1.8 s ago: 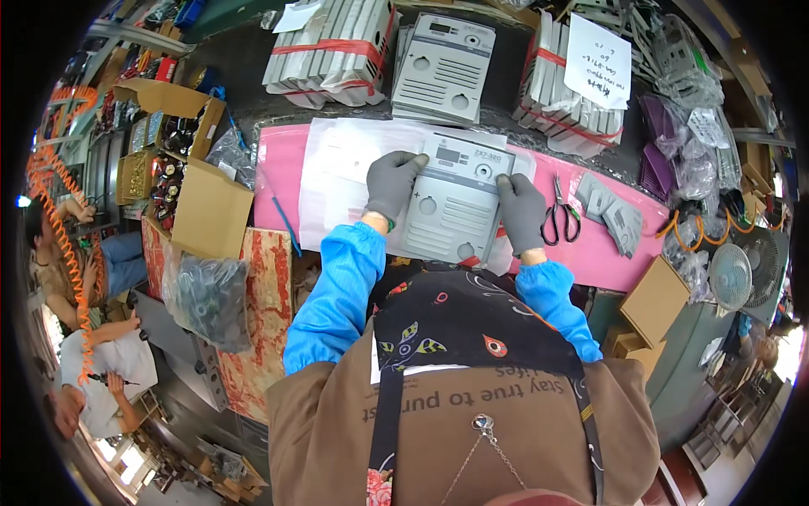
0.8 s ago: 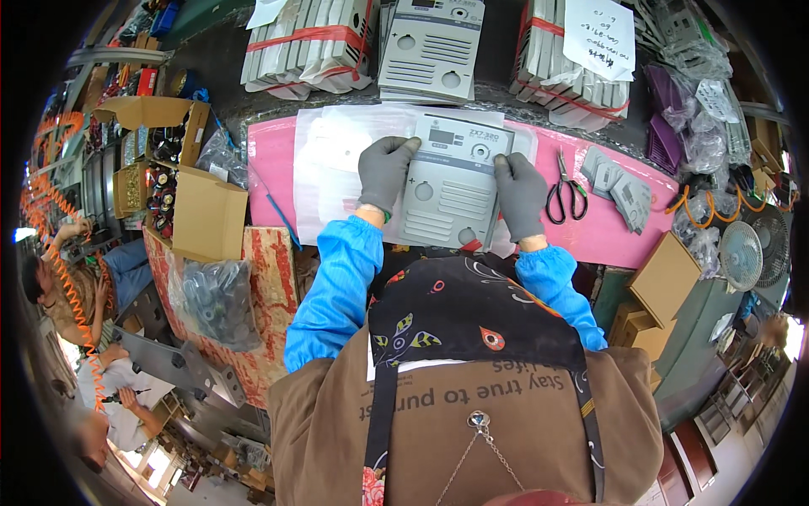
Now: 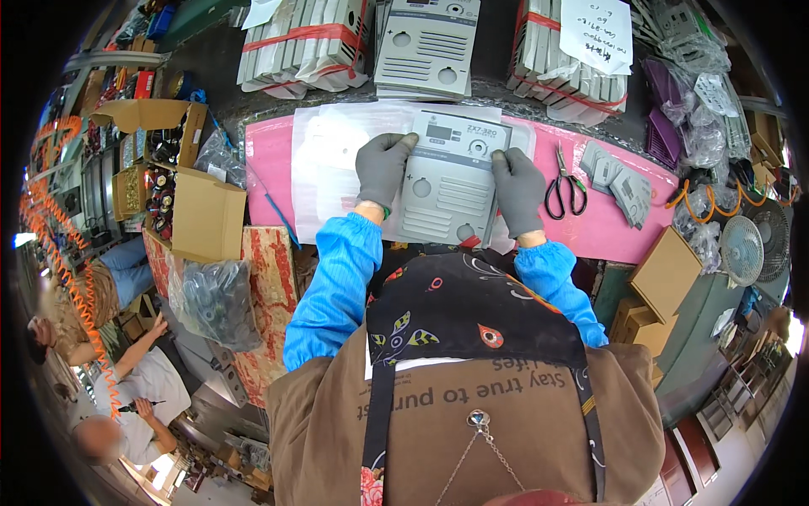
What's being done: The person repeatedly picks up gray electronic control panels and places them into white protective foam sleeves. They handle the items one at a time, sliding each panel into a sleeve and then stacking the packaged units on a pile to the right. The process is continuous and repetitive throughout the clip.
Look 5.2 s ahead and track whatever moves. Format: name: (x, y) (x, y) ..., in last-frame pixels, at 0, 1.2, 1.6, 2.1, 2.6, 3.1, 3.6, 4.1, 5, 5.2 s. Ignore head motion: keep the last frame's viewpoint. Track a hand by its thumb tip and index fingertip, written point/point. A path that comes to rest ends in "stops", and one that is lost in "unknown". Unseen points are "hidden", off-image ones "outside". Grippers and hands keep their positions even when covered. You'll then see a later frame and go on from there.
gray vented control panel: (451, 183) (464, 171) (440, 173) (445, 166) stops
printed gray faceplate sticker: hidden hidden hidden (631, 190) (631, 189) (523, 233) (484, 216) (472, 228) (532, 189) (512, 211)
white sticker backing paper: hidden hidden hidden hidden hidden hidden hidden (466, 204) (336, 138) (344, 134)
left hand: (414, 139)/(410, 143) (407, 145)/(420, 139) (404, 138)/(423, 128) (416, 148)/(412, 133) (417, 146)/(400, 119) (524, 216)/(517, 195) (488, 216)/(475, 198) (479, 221)/(479, 216) (304, 146)/(291, 149) (351, 148)/(336, 151)
right hand: (498, 155)/(503, 165) (481, 213)/(495, 197) (491, 198)/(483, 185) (622, 203)/(631, 185) (625, 191)/(627, 180) (534, 243)/(550, 220) (501, 243)/(505, 213) (501, 215)/(494, 183) (583, 194)/(567, 181) (512, 215)/(521, 203)

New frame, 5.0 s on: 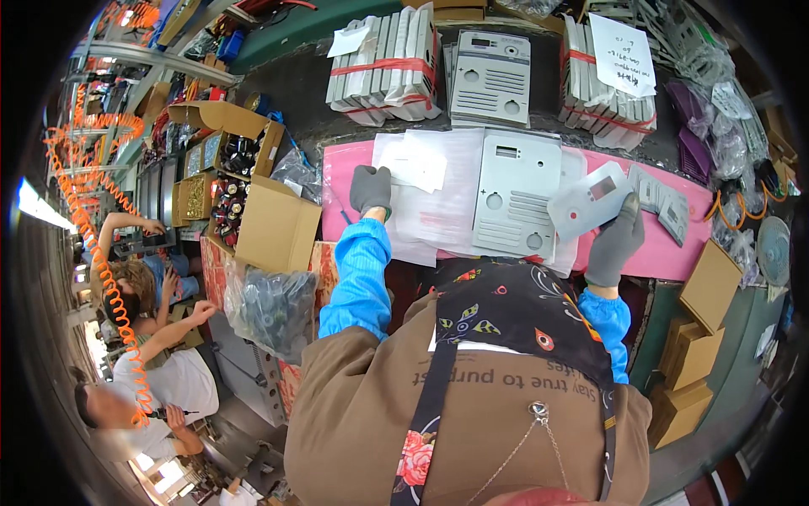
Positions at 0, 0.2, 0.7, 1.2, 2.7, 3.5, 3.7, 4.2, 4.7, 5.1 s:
gray vented control panel: (517, 194) (517, 194) (517, 194) (517, 194) (517, 194) (517, 194) (517, 194) (547, 196) (619, 190) (506, 87)
printed gray faceplate sticker: (590, 200) (579, 208) (532, 201) (524, 156) (523, 157) (522, 157) (523, 156) (555, 158) hidden hidden
left hand: (384, 167)/(371, 170) (437, 163)/(422, 166) (506, 210)/(503, 215) (486, 159)/(482, 167) (485, 162)/(480, 169) (486, 160)/(475, 169) (491, 160)/(462, 169) (528, 204)/(524, 200) (558, 229)/(564, 217) (480, 104)/(471, 94)
right hand: (633, 198)/(618, 191) (579, 212)/(586, 201) (561, 217)/(572, 201) (560, 175)/(567, 181) (557, 178)/(563, 187) (554, 176)/(561, 183) (554, 173)/(567, 180) (576, 187)/(568, 190) (610, 172)/(582, 168) (543, 86)/(542, 84)

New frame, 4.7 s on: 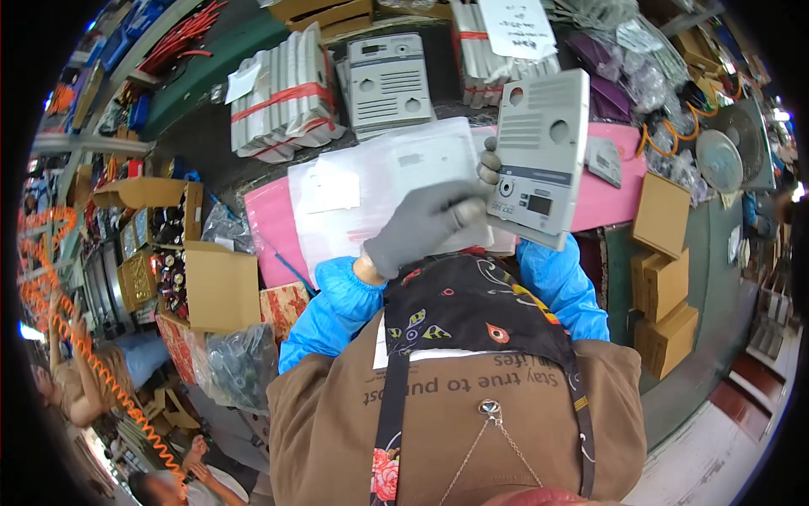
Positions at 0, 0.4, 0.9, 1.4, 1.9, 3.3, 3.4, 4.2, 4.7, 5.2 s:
gray vented control panel: (538, 157) (404, 87) (392, 78) stops
white foam sheet: (423, 171) (423, 171) (423, 171) (423, 171) (409, 185) (504, 148) (504, 171) (526, 183) (559, 187) (559, 187)
printed gray faceplate sticker: hidden hidden hidden hidden hidden hidden hidden (612, 162) (605, 159) (641, 160)
white sticker backing paper: (331, 182) (331, 182) (331, 182) (348, 184) (361, 186) (334, 186) stops
left hand: (484, 214)/(488, 199) (380, 112)/(371, 104) (368, 109)/(351, 96) (360, 217)/(353, 184) (351, 214)/(350, 184) (355, 204)/(337, 181) (371, 208)/(357, 184) (429, 208)/(398, 184) stops
right hand: (525, 141)/(496, 146) (441, 76)/(440, 75) (435, 75)/(440, 63) (459, 188)/(457, 169) (400, 217)/(392, 167) (538, 177)/(523, 150) (539, 200)/(519, 183) (527, 230)/(522, 219) (595, 185)/(594, 158) (644, 167)/(651, 150)

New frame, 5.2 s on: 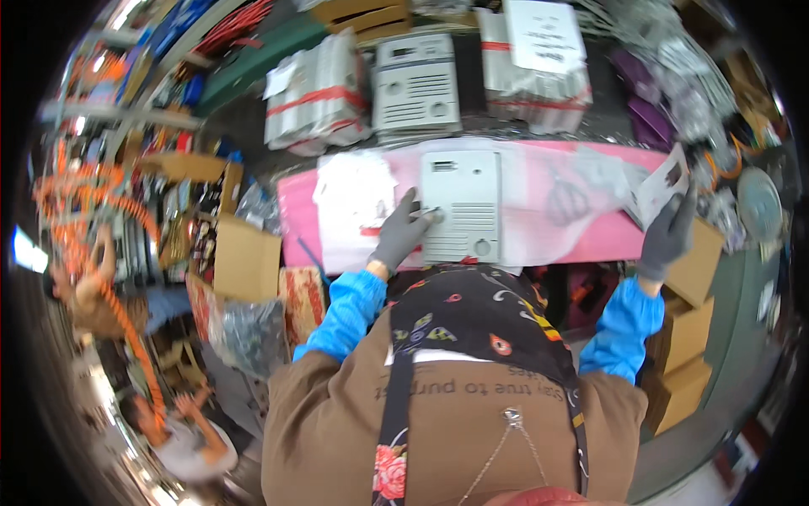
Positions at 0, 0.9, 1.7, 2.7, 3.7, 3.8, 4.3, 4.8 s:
printed gray faceplate sticker: (660, 187) (411, 266) (459, 188) (488, 147) (490, 140) (484, 164) (422, 206) (455, 175)
white sticker backing paper: hidden hidden (438, 194) (404, 173) (344, 184) (353, 186) stops
left hand: (433, 216)/(412, 190) (429, 221)/(427, 213) (419, 208)/(423, 199) (365, 190)/(374, 180) (381, 188)/(377, 178) (399, 175)/(388, 164) (441, 182)/(433, 179) (430, 201)/(427, 193)
right hand: (666, 196)/(676, 178) (454, 222)/(440, 193) (520, 155)/(513, 147) (534, 131)/(528, 122) (535, 102)/(536, 90) (503, 125)/(513, 108) (437, 205)/(439, 184) (524, 168)/(511, 167)

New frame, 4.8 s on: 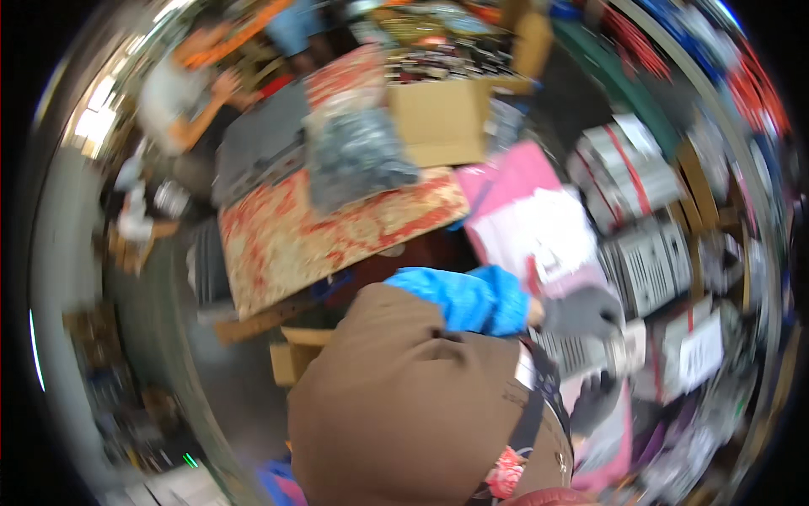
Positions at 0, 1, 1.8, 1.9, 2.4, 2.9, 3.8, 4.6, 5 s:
gray vented control panel: (575, 352) (575, 352) (575, 352) (575, 352) (575, 352) (575, 352) (575, 352) (598, 348) (588, 331)
printed gray faceplate sticker: (626, 348) (598, 326) (598, 326) (598, 326) (597, 325) (598, 326) (604, 326) hidden hidden
left hand: (610, 340)/(609, 331) (587, 298)/(578, 297) (585, 296)/(577, 293) (585, 296)/(577, 294) (585, 296)/(577, 293) (586, 298)/(576, 293) (575, 316)/(574, 305) (620, 303)/(607, 324) (581, 320)/(584, 310)
right hand: (621, 380)/(616, 367) (601, 358)/(593, 363) (601, 358)/(595, 364) (601, 358)/(595, 364) (601, 358)/(594, 364) (600, 358)/(595, 365) (598, 359)/(584, 372) (617, 377)/(631, 368) (582, 374)/(591, 357)

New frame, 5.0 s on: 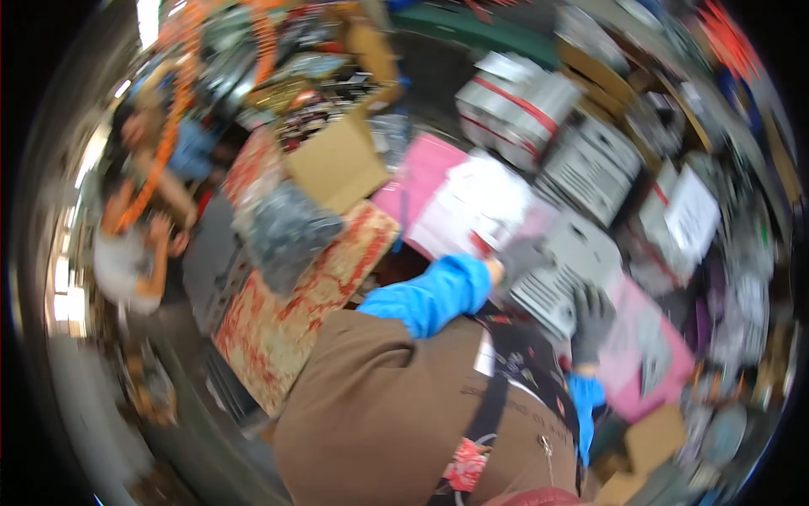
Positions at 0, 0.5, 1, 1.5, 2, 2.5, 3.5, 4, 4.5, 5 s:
printed gray faceplate sticker: hidden (661, 366) (659, 364) (638, 312) (559, 331) (557, 317) (562, 320) (590, 293) (619, 292) (615, 316)
white sticker backing paper: hidden hidden hidden hidden hidden hidden hidden (601, 283) (566, 264) (489, 184)
left hand: (553, 264)/(552, 253) (541, 267)/(539, 239) (528, 257)/(529, 229) (586, 306)/(589, 287) (592, 302)/(584, 285) (588, 286)/(580, 284) (599, 290)/(590, 287) (588, 297)/(587, 288) (532, 248)/(536, 251) (509, 189)/(506, 185)
right hand: (581, 312)/(581, 292) (597, 336)/(603, 317) (635, 379)/(651, 363) (628, 339)/(639, 314) (596, 309)/(604, 281) (591, 291)/(600, 263) (596, 296)/(612, 269) (632, 284)/(623, 275) (649, 311)/(641, 301) (645, 317)/(650, 313)

